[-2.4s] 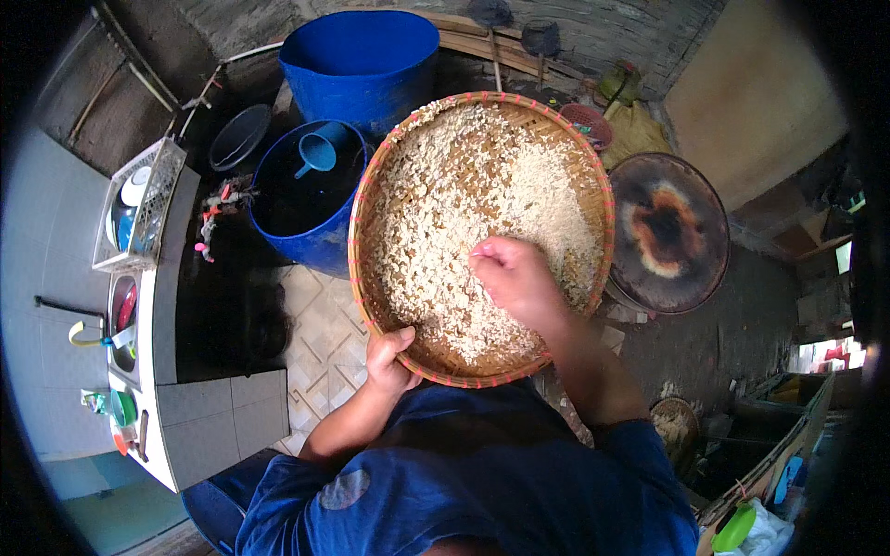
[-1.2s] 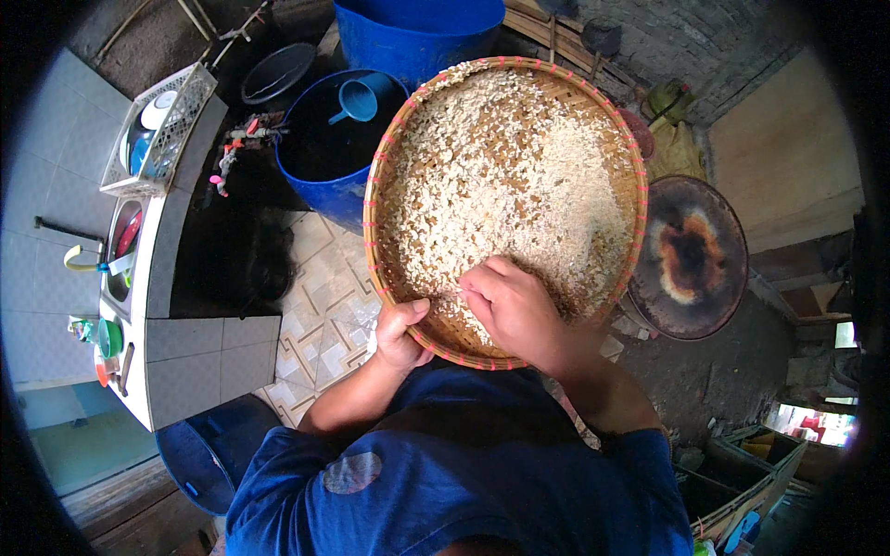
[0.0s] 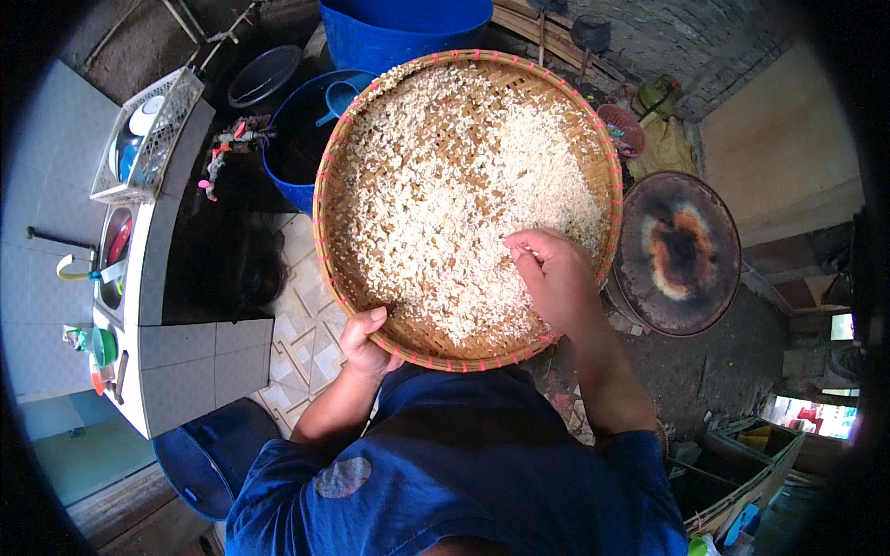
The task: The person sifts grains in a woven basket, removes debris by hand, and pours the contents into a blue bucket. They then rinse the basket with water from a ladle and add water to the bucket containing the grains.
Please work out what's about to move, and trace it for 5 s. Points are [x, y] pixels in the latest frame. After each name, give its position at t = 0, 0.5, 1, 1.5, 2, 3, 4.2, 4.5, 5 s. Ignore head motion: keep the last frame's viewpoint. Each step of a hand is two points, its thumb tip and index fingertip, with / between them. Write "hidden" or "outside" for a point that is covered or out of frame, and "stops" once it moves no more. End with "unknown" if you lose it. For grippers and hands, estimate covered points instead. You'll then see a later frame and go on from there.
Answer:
round woven bamboo basket: [467, 210] [354, 113] [445, 113] [463, 189] [612, 190] hidden [219, 108] [458, 76] [364, 42]
left hand: [377, 314]/[391, 258] [288, 178]/[308, 155] [376, 173]/[389, 150] [363, 300]/[381, 244] [576, 252]/[564, 218] unknown
right hand: [521, 249]/[513, 241] [359, 144]/[363, 140] [496, 133]/[495, 139] [466, 233]/[467, 230] [671, 219]/[663, 216] unknown

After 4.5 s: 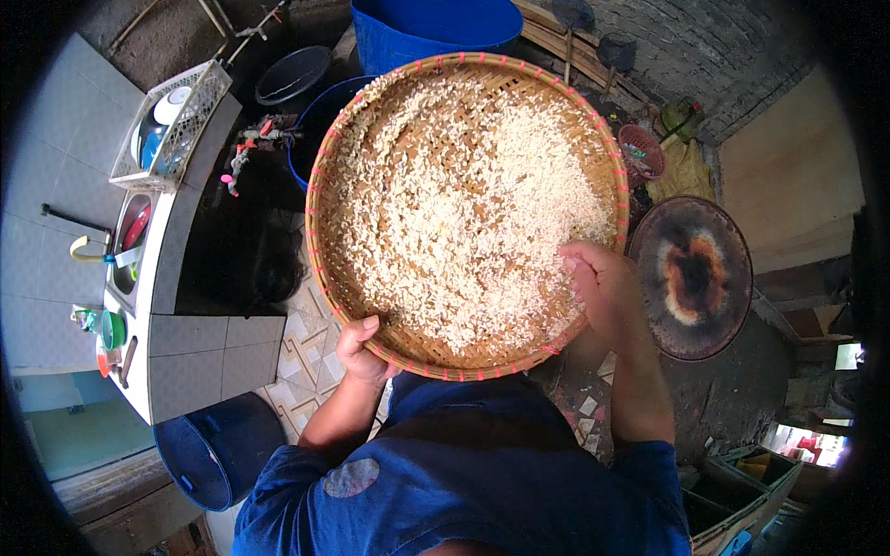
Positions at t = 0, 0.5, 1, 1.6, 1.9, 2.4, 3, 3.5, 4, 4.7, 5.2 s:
round woven bamboo basket: [467, 217] [354, 106] [271, 130] [610, 353] [598, 328] [521, 366] [470, 192] [383, 417] [216, 384] [165, 358] [164, 398]
small handful of pale grains: hidden hidden hidden hidden hidden hidden hidden [435, 468] [237, 437] [165, 326] [97, 248]
left hand: [369, 322]/[385, 268] [285, 173]/[303, 149] [203, 215]/[227, 182] [545, 437]/[546, 389] [536, 406]/[538, 359] [446, 440]/[451, 392] [415, 250]/[419, 222] [309, 473]/[320, 434] [199, 440]/[204, 412] [178, 416]/[177, 394] [183, 446]/[181, 430]
right hand: [576, 261]/[568, 255] [356, 120]/[360, 115] [262, 143]/[272, 137] [630, 410]/[622, 405] [640, 361]/[636, 354] [547, 408]/[543, 399] [513, 226]/[512, 221] [429, 471]/[431, 464] [243, 439]/[232, 423] [164, 322]/[162, 315] [93, 246]/[93, 238]

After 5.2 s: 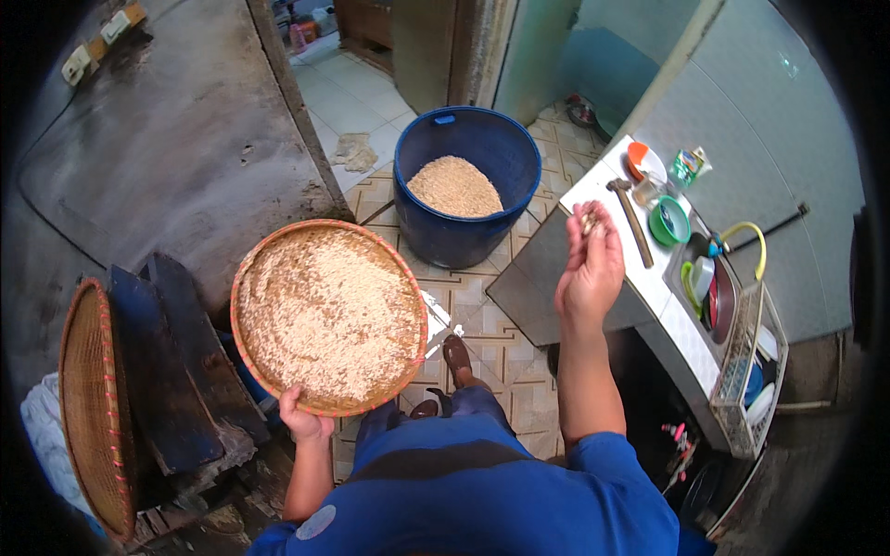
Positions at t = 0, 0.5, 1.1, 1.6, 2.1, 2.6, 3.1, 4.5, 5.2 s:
round woven bamboo basket: [328, 317] [318, 317] [338, 340] [354, 394] [375, 519] outside outside [199, 533] [202, 516]
small handful of pale grains: [588, 222] [519, 202] [453, 186] hidden hidden hidden hidden hidden hidden
left hand: [294, 387]/[298, 359] [299, 400]/[296, 376] [341, 432]/[327, 408] [379, 485]/[363, 457] outside/[400, 544] outside outside [253, 519]/[254, 511] [248, 523]/[245, 512]
right hand: [601, 226]/[594, 206] [527, 170]/[525, 163] [469, 186]/[447, 176] [465, 234]/[458, 229] [441, 383]/[412, 360] [405, 533]/[384, 536] outside [181, 526]/[186, 519] [183, 499]/[188, 498]

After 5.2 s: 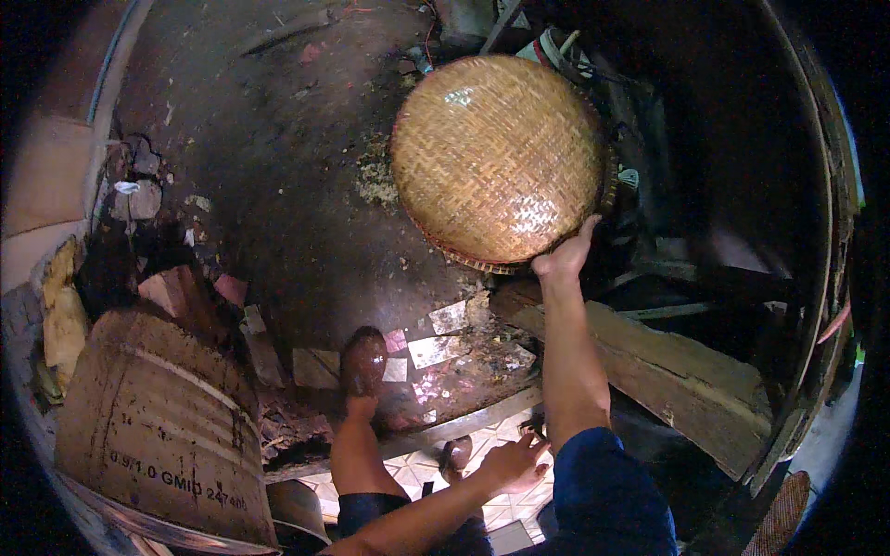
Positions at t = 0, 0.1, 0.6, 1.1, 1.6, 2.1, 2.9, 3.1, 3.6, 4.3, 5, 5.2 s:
round woven bamboo basket: [498, 160] [488, 143] [504, 148] [526, 156] [454, 303] [449, 288] [477, 158] [516, 119] [496, 179] [511, 229] [480, 449] [486, 505]
left hand: [542, 467]/[545, 441] [541, 467]/[541, 440] [537, 472]/[540, 446] [535, 447]/[526, 437] [421, 368]/[409, 344] [397, 386]/[397, 370] [317, 376]/[357, 329] [321, 368]/[367, 325] [330, 377]/[376, 334] [332, 393]/[374, 349] [333, 476]/[368, 429] [387, 537]/[363, 490]
right hand: [598, 215]/[568, 191] [594, 201]/[564, 181] [579, 210]/[552, 184] [598, 214]/[568, 189] [489, 385]/[505, 376] [569, 257]/[582, 222] [592, 209]/[570, 191] [608, 172]/[584, 161] [592, 237]/[569, 216] [596, 282]/[586, 268] [510, 511]/[521, 513] outside

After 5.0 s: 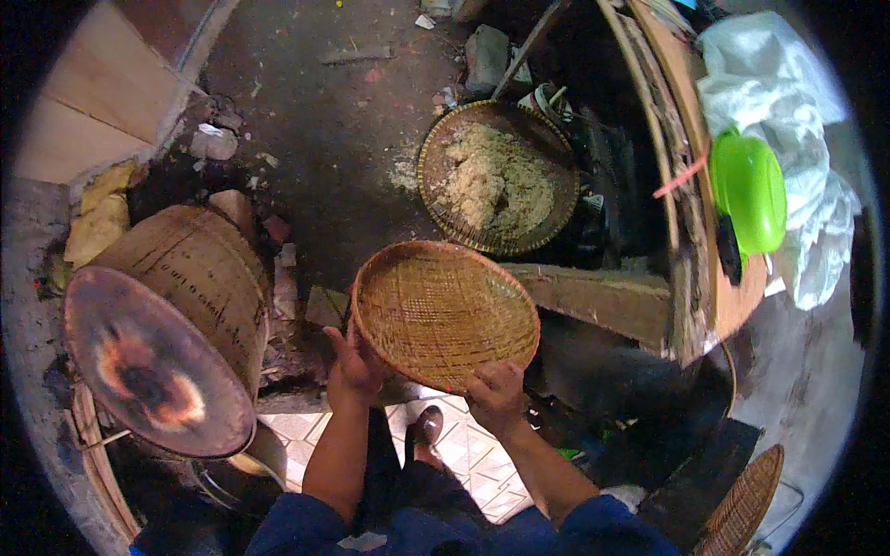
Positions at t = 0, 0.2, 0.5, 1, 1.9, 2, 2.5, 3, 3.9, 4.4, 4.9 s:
round woven bamboo basket: [445, 317] [445, 356] [454, 373] [538, 521] outside [504, 552] [504, 541] outside outside outside outside
left hand: [331, 327]/[365, 304] [360, 381]/[351, 338] [347, 452]/[336, 401] outside outside outside outside/[432, 534] outside/[478, 539] outside outside outside
right hand: [465, 388]/[473, 386] [464, 448]/[472, 437] [547, 459]/[583, 431] [578, 509]/[587, 481] [568, 532]/[565, 514] [563, 529]/[558, 512] [565, 530]/[552, 509] outside/[537, 552] outside outside outside

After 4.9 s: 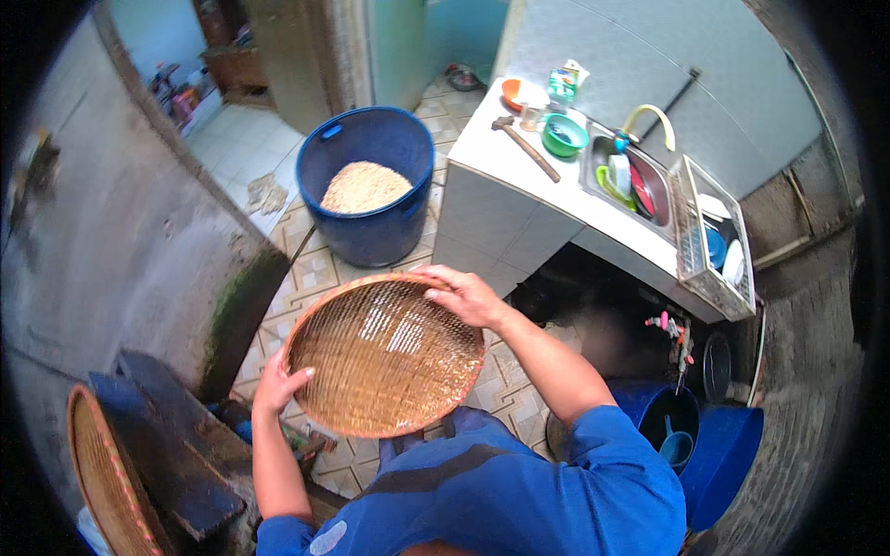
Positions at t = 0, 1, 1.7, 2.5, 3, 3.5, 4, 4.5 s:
round woven bamboo basket: [384, 356] [422, 290] [473, 315] [508, 346] [548, 350] [551, 347] [523, 324] [521, 340]
blue plastic water ladle: [676, 448] [676, 448] [676, 448] [640, 432] [668, 419] [610, 338] [588, 340] [576, 327]
left hand: [311, 371]/[304, 338] [380, 285]/[371, 276] [442, 309]/[428, 298] [485, 346]/[467, 332] [528, 352]/[511, 338] [540, 350]/[526, 342] [512, 337]/[498, 330] [517, 346]/[500, 331]
right hand: [427, 296]/[416, 270] [527, 475]/[529, 475] [661, 447]/[671, 451] [641, 448]/[652, 441] [665, 441]/[675, 437] [619, 362]/[628, 352] [596, 361]/[604, 351] [575, 354]/[578, 351]

